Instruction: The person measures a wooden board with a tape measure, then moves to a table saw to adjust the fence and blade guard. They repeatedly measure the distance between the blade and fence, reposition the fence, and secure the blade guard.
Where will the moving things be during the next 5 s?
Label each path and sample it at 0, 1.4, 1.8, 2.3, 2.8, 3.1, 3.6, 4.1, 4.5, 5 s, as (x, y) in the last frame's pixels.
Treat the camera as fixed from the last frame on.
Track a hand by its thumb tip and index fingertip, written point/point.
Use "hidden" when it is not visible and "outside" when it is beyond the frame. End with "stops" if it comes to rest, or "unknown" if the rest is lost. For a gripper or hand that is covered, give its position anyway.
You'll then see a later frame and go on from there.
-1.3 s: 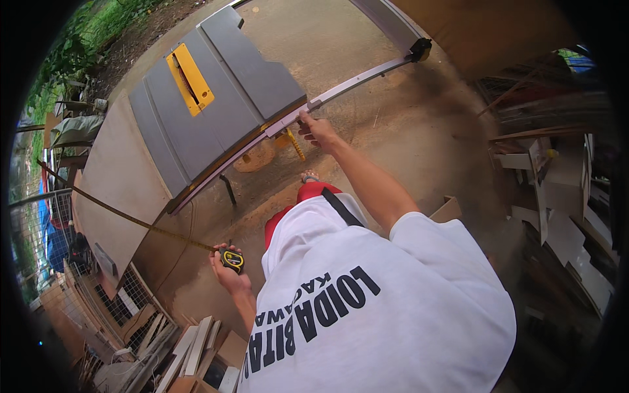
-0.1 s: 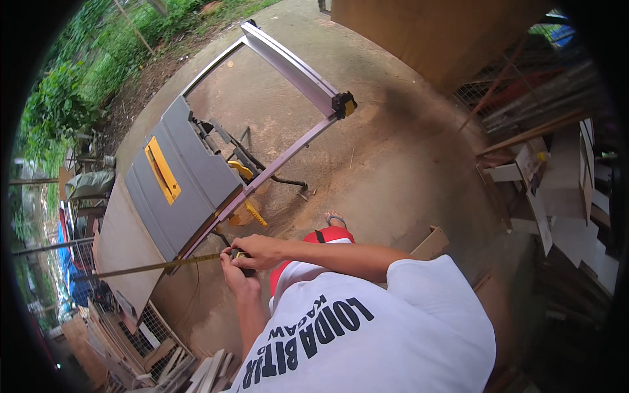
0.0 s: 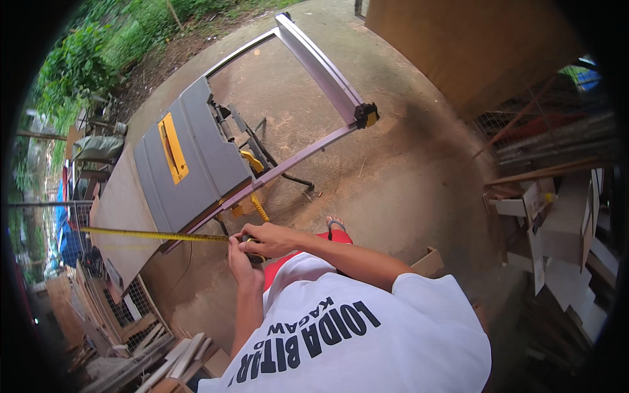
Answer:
yellow and black tape measure: (251, 248) (285, 248) (242, 285) (208, 293) (237, 294) (246, 252) (168, 223) (162, 214) stops
left hand: (227, 239)/(238, 235) (194, 385)/(191, 381) (184, 362)/(183, 357) (200, 317)/(220, 300) (225, 281)/(229, 276) (238, 236)/(239, 234) (177, 217)/(165, 219) (173, 207)/(155, 215) (305, 191)/(310, 194) (356, 134)/(362, 135)
right hand: (241, 249)/(245, 240) (297, 247)/(292, 244) (252, 286)/(251, 278) (204, 300)/(203, 274) (319, 177)/(326, 179) (372, 102)/(391, 100) (370, 103)/(384, 99) (365, 107)/(383, 107) (355, 116)/(379, 112) (360, 70)/(364, 76)

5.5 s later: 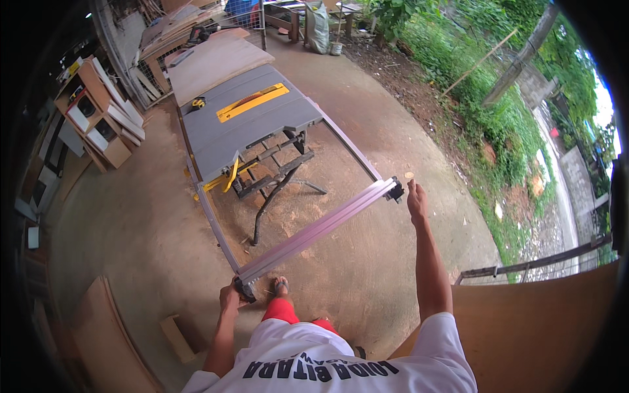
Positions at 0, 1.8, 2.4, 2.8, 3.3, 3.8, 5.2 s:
aluminium table saw fence with yellow latches: (320, 227) (321, 247) (319, 240) (318, 237) (319, 240) (319, 236) (319, 241)
left hand: (235, 278)/(243, 285) (226, 298)/(233, 304) (225, 314)/(238, 304) (224, 309)/(234, 299) (221, 305)/(236, 299) (221, 305)/(235, 301) (232, 295)/(241, 306)

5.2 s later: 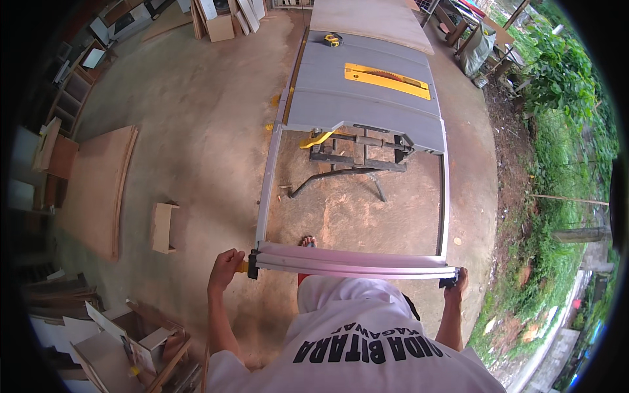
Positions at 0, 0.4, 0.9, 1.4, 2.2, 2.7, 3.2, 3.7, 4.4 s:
aluminium table saw fence with yellow latches: (354, 263) (364, 262) (393, 256) (401, 246) (372, 98) (371, 90) (376, 84) (376, 85) (376, 96)
left hand: (240, 250)/(241, 264) (226, 243)/(230, 258) (249, 279)/(222, 260) (257, 271)/(232, 253) (276, 76)/(266, 93) (273, 74)/(262, 93) (264, 77)/(259, 92) (264, 80)/(264, 95) (260, 84)/(263, 95)
right hand: (462, 268)/(459, 273) (470, 267)/(463, 275) (481, 253)/(478, 260) (486, 240)/(485, 247) (467, 123)/(467, 137) (469, 101)/(466, 111) (475, 90)/(472, 99) (475, 95)/(471, 104) (471, 113)/(466, 121)

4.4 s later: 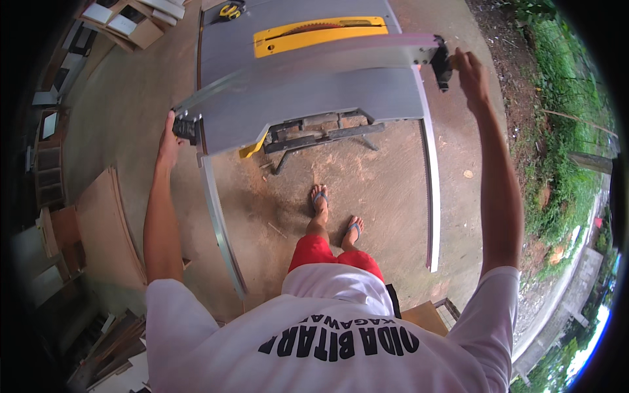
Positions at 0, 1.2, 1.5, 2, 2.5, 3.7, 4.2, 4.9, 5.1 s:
aluminium table saw fence with yellow latches: (307, 65) (304, 75) (305, 75) (315, 74) (304, 88) (316, 104) (307, 90) (293, 78) (301, 77)
left hand: (171, 112)/(184, 114) (170, 117)/(187, 118) (170, 118)/(183, 120) (159, 123)/(154, 134) (156, 135)/(157, 140) (172, 150)/(167, 152) (192, 133)/(186, 138) (178, 120)/(192, 127) (191, 129)/(201, 126)
right hand: (459, 51)/(454, 62) (441, 70)/(434, 74) (436, 76)/(427, 82) (431, 73)/(429, 76) (421, 87)/(425, 89) (419, 100)/(454, 94) (425, 92)/(442, 85) (440, 85)/(453, 82) (442, 85)/(457, 87)

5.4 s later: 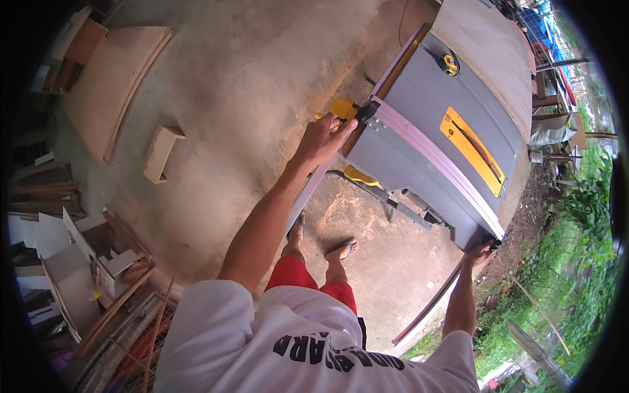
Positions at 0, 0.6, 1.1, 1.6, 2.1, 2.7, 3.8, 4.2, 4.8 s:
aluminium table saw fence with yellow latches: (439, 164) (443, 170) (447, 170) (445, 170) (444, 170) (444, 174) (426, 151) (393, 157) (385, 155)
left hand: (354, 122)/(344, 122) (358, 113)/(353, 121) (356, 108)/(331, 96) (348, 106)/(335, 112) (360, 109)/(341, 109) (352, 108)/(336, 103) (360, 142)/(353, 128) stops
right hand: (491, 240)/(495, 246) (487, 240)/(492, 240) (488, 239)/(492, 239) (488, 237)/(493, 238) (485, 234)/(492, 240) (484, 234)/(482, 239) (448, 189)/(464, 165) (371, 138)/(380, 100) (374, 128)/(392, 104)

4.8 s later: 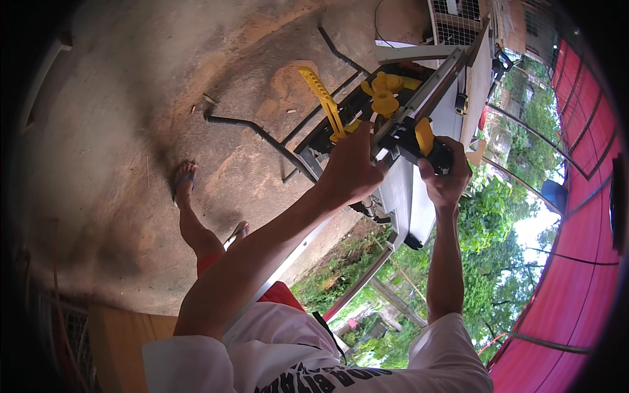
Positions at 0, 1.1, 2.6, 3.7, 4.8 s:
aluminium table saw fence with yellow latches: (418, 195) (415, 196) (424, 188) (378, 162) (420, 237)
left hand: (385, 164)/(373, 132) (388, 144)/(372, 141) (389, 127)/(389, 134) (335, 71)/(322, 73) (405, 240)/(423, 228)
right hand: (416, 157)/(440, 139) (405, 152)/(428, 134) (416, 119)/(415, 105) (400, 259)/(405, 259) (396, 225)/(395, 218)

